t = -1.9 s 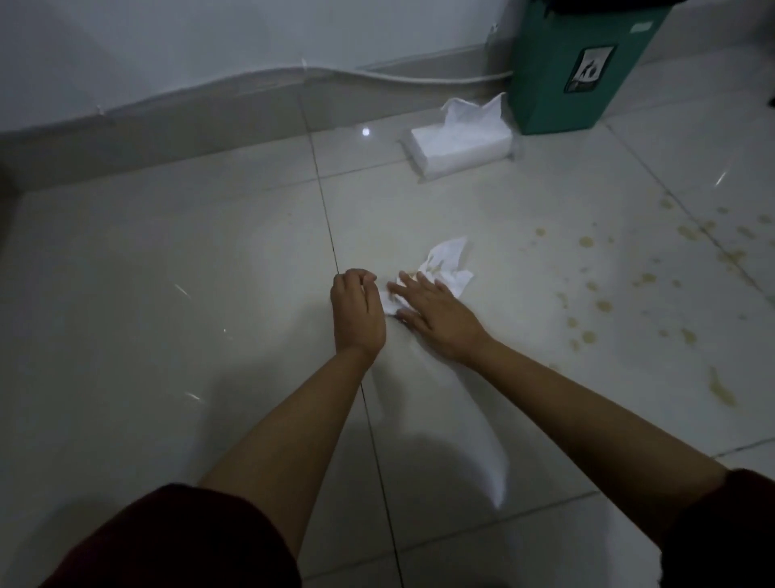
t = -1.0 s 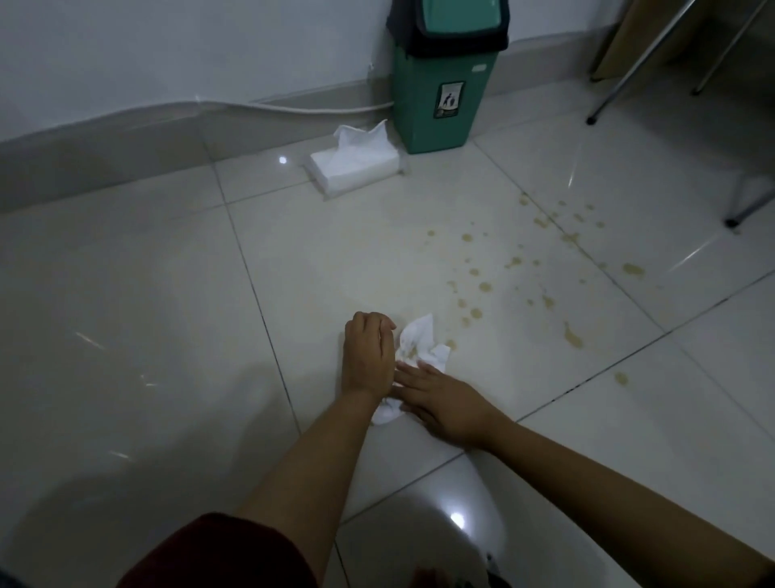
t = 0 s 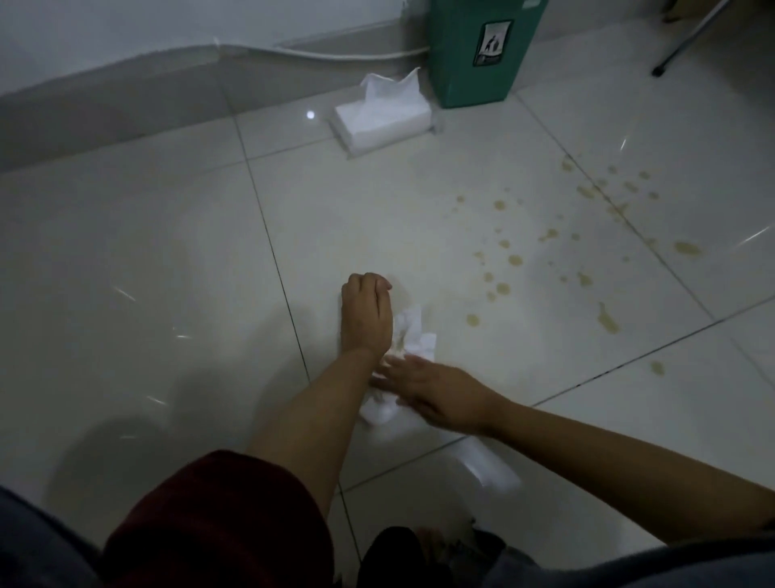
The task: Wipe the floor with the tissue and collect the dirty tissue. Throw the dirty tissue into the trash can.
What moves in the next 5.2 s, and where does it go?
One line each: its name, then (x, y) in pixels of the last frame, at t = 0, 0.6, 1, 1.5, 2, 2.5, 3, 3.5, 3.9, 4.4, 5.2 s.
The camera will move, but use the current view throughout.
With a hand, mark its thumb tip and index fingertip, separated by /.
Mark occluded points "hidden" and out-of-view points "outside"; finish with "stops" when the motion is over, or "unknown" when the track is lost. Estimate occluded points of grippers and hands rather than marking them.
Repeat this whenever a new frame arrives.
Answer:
crumpled white tissue: (403, 352) (427, 368) (419, 253) (421, 114) outside outside outside outside hidden hidden hidden
white tissue sheet: (392, 88) (392, 88) (392, 88) (392, 88) (392, 88) (392, 88) (392, 88) (392, 88) (392, 88) (387, 93) (388, 52)
left hand: (373, 287)/(386, 291) (382, 282)/(391, 290) (410, 214)/(426, 236) (404, 63)/(438, 108) outside outside outside outside outside (378, 90)/(348, 63) (385, 116)/(358, 92)
right hand: (401, 391)/(376, 366) (437, 394)/(407, 384) (422, 245)/(402, 230) (421, 105)/(419, 85) outside outside outside outside outside (395, 87)/(388, 55) outside/(396, 2)

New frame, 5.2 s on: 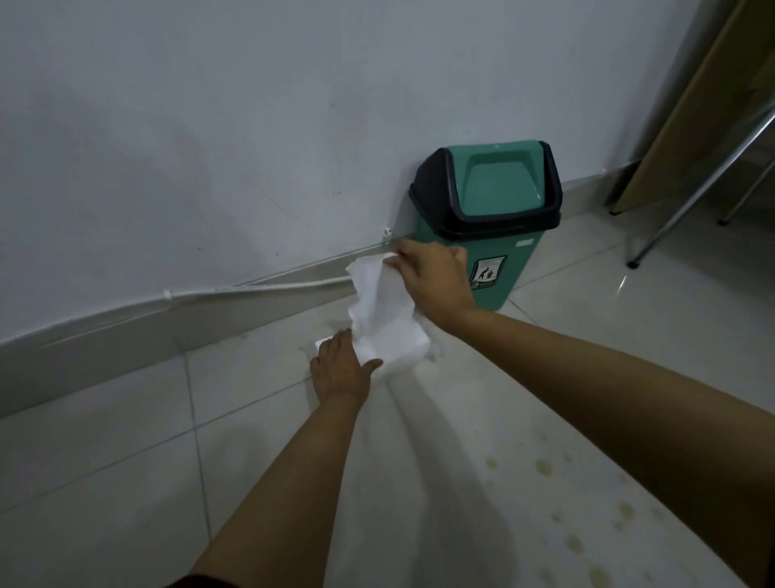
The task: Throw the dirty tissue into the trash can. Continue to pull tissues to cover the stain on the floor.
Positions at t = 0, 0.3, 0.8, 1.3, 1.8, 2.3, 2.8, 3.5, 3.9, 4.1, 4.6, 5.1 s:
white tissue sheet: (381, 297) (408, 260) (448, 295) (532, 359) (620, 504) outside outside outside outside stops
left hand: (379, 356)/(344, 326) (397, 337)/(336, 301) (382, 294)/(390, 297) (458, 302)/(475, 324) (540, 427)/(554, 442) outside outside outside (549, 572)/(536, 544) (543, 462)/(523, 452) (509, 276)/(481, 278) (389, 277)/(368, 267)
right hand: (392, 250)/(391, 260) (437, 231)/(436, 241) (501, 224)/(502, 237) (625, 289)/(613, 304) outside/(739, 496) outside outside outside (633, 584)/(607, 564) (602, 476)/(580, 463) (634, 364)/(603, 360) (486, 362)/(469, 363)

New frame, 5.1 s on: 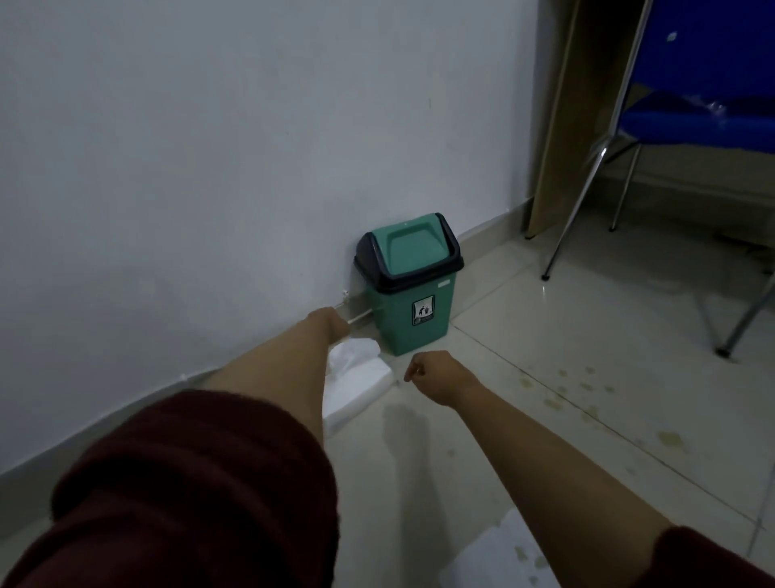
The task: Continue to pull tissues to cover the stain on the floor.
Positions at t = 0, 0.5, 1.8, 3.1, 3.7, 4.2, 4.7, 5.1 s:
white tissue sheet: (352, 353) (358, 348) (418, 371) (476, 464) stops
white tissue sheet: hidden hidden (354, 355) (354, 355) (354, 355) (354, 355) (361, 348) (361, 333)
left hand: (343, 330)/(329, 325) (353, 350)/(338, 343) (421, 334)/(426, 340) (443, 441)/(436, 420) (488, 469)/(486, 429) (433, 412)/(425, 376) (355, 348)/(342, 338) (343, 313)/(345, 313)
right hand: (417, 374)/(409, 377) (353, 411)/(352, 378) (432, 360)/(440, 359) (515, 428)/(509, 425) (508, 436)/(502, 424) (474, 414)/(467, 401) (356, 412)/(353, 379) (358, 423)/(352, 386)

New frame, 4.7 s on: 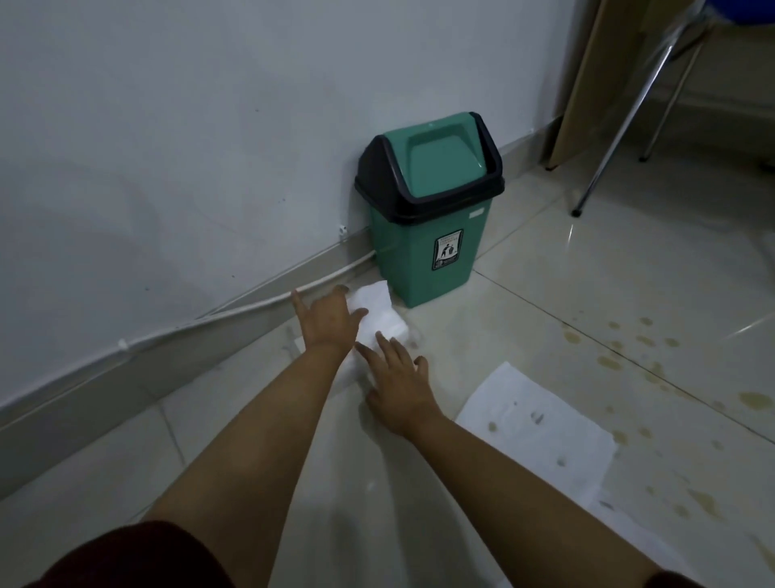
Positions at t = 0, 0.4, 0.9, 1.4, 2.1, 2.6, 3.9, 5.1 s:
white tissue sheet: (368, 301) (371, 281) (401, 284) (591, 327) outside (721, 511) (684, 474) (658, 471)
left hand: (362, 301)/(342, 287) (348, 252)/(349, 253) (402, 232)/(403, 234) (629, 284)/(614, 300) outside (708, 451)/(669, 458) (714, 527)/(688, 500) (747, 580)/(726, 571)
right hand: (367, 383)/(360, 340) (369, 396)/(359, 349) (453, 337)/(481, 312) (618, 324)/(623, 312) outside outside (742, 444)/(754, 425) (760, 511)/(751, 496)

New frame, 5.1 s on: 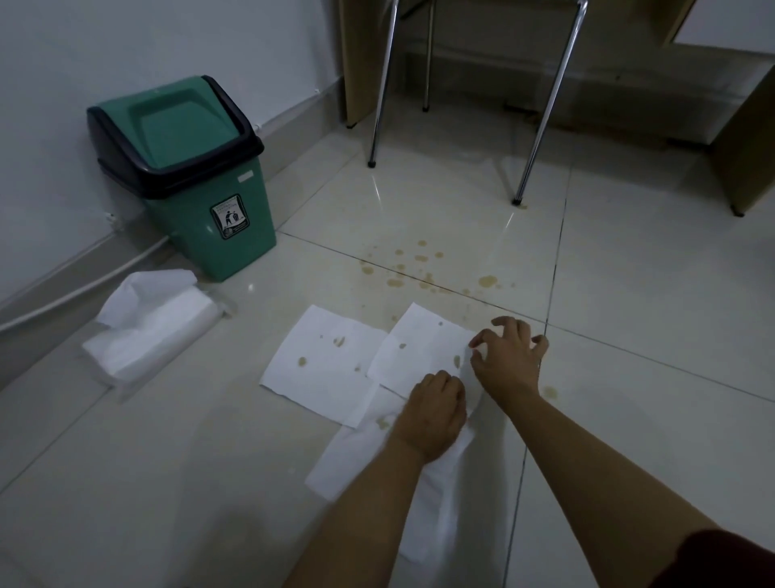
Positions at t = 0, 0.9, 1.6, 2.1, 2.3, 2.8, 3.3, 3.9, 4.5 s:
white tissue sheet: (387, 467) (407, 492) (396, 477) (379, 458) (374, 447) (367, 407) (347, 404) (343, 456) (353, 424)
white tissue sheet: (325, 361) (325, 361) (323, 365) (318, 356) (314, 351) (312, 332) (301, 338) (295, 375) hidden
white tissue sheet: (421, 349) (433, 357) (443, 364) (426, 357) (419, 345) (398, 314) (370, 321) (355, 357) (384, 330)
left hand: (462, 396)/(458, 397) (424, 410)/(423, 373) (405, 408)/(404, 368) (367, 364)/(353, 329) (366, 361)/(356, 328) (357, 341)/(351, 311) (336, 333)/(330, 305) (324, 382)/(322, 351) (339, 323)/(350, 321)
right hand: (478, 351)/(476, 344) (427, 378)/(441, 358) (420, 400)/(441, 366) (398, 389)/(420, 356) (389, 378)/(411, 345) (383, 347)/(389, 315) (350, 349)/(344, 325) (351, 387)/(340, 364) (357, 363)/(368, 325)

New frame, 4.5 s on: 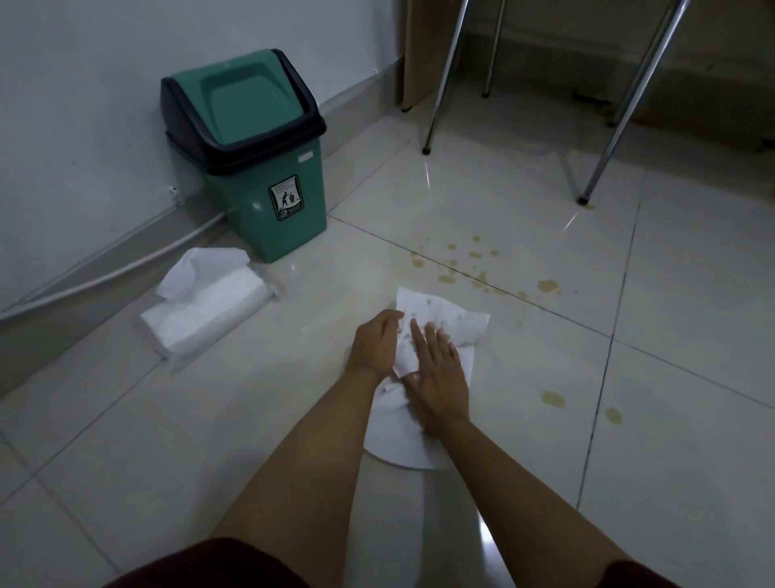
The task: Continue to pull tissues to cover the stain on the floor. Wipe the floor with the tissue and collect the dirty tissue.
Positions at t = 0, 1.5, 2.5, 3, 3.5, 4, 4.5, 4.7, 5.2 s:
white tissue sheet: (402, 427) (455, 503) (463, 437) (396, 398) (351, 394) (346, 390) (400, 433) (406, 460) (436, 411)
white tissue sheet: (436, 330) (464, 421) (499, 380) (417, 337) (348, 331) (350, 330) (394, 377) (405, 408) hidden
left hand: (391, 318)/(401, 317) (423, 405)/(427, 432) (410, 390)/(425, 400) (351, 383)/(366, 387) (286, 384)/(303, 382) (284, 374)/(300, 373) (328, 382)/(343, 385) (368, 381)/(379, 387) (432, 369)/(439, 386)
right hand: (405, 361)/(419, 322) (449, 473)/(442, 435) (482, 405)/(492, 368) (407, 370)/(406, 331) (351, 366)/(333, 339) (335, 358)/(328, 339) (396, 416)/(383, 392) (403, 446)/(388, 427) (439, 382)/(444, 384)

